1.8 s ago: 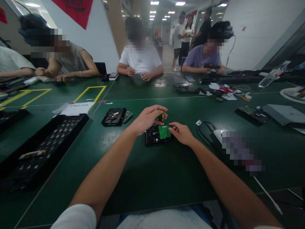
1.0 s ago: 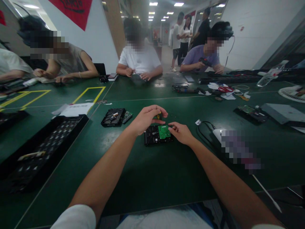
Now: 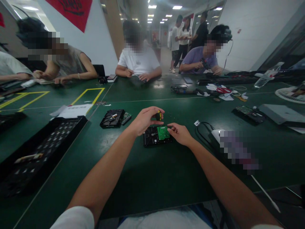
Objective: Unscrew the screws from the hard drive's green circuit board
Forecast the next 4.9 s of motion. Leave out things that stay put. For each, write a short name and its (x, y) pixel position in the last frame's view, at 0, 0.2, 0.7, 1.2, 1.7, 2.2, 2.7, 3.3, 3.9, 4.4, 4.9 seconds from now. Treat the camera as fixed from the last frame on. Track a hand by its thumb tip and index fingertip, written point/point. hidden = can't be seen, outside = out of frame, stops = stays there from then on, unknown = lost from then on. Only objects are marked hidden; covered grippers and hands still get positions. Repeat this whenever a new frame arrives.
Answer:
left hand: (161, 109)/(164, 113) (161, 110)/(163, 112) (164, 111)/(164, 114) (162, 109)/(161, 110) (166, 112)/(161, 114) (164, 111)/(160, 114) (161, 108)/(163, 113) (166, 112)/(160, 114) (164, 111)/(166, 111) stops
right hand: (169, 129)/(167, 126) (169, 129)/(168, 126) (169, 129)/(167, 125) (168, 129)/(167, 126) (168, 129)/(167, 126) (168, 129)/(167, 125) (168, 129)/(167, 126) (169, 129)/(167, 126) (166, 129)/(166, 125) (166, 128)/(167, 124) (163, 146)/(163, 122)

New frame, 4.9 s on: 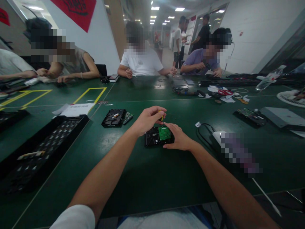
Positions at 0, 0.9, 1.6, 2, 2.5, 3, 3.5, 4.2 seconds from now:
yellow and black screwdriver: (162, 118) (161, 118) (160, 114) (160, 113) (157, 113) (161, 114) stops
hard drive with green circuit board: (159, 137) (159, 136) (160, 131) stops
left hand: (165, 112)/(167, 112) (165, 112)/(167, 111) (162, 113)/(162, 107) (157, 110)/(162, 106) (163, 113)/(162, 110) (159, 111)/(166, 107) (161, 113)/(161, 107) (159, 112)/(163, 105)
right hand: (164, 146)/(164, 122) (165, 145)/(165, 125) (164, 140)/(167, 121) (166, 140)/(167, 126) stops

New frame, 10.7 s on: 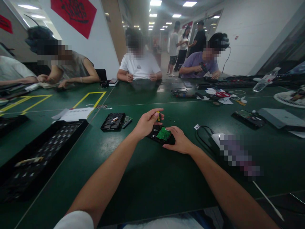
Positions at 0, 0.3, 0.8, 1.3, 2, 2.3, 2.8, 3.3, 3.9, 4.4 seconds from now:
left hand: (160, 112)/(164, 110) (161, 113)/(165, 111) (161, 116)/(162, 108) (160, 119)/(166, 109) stops

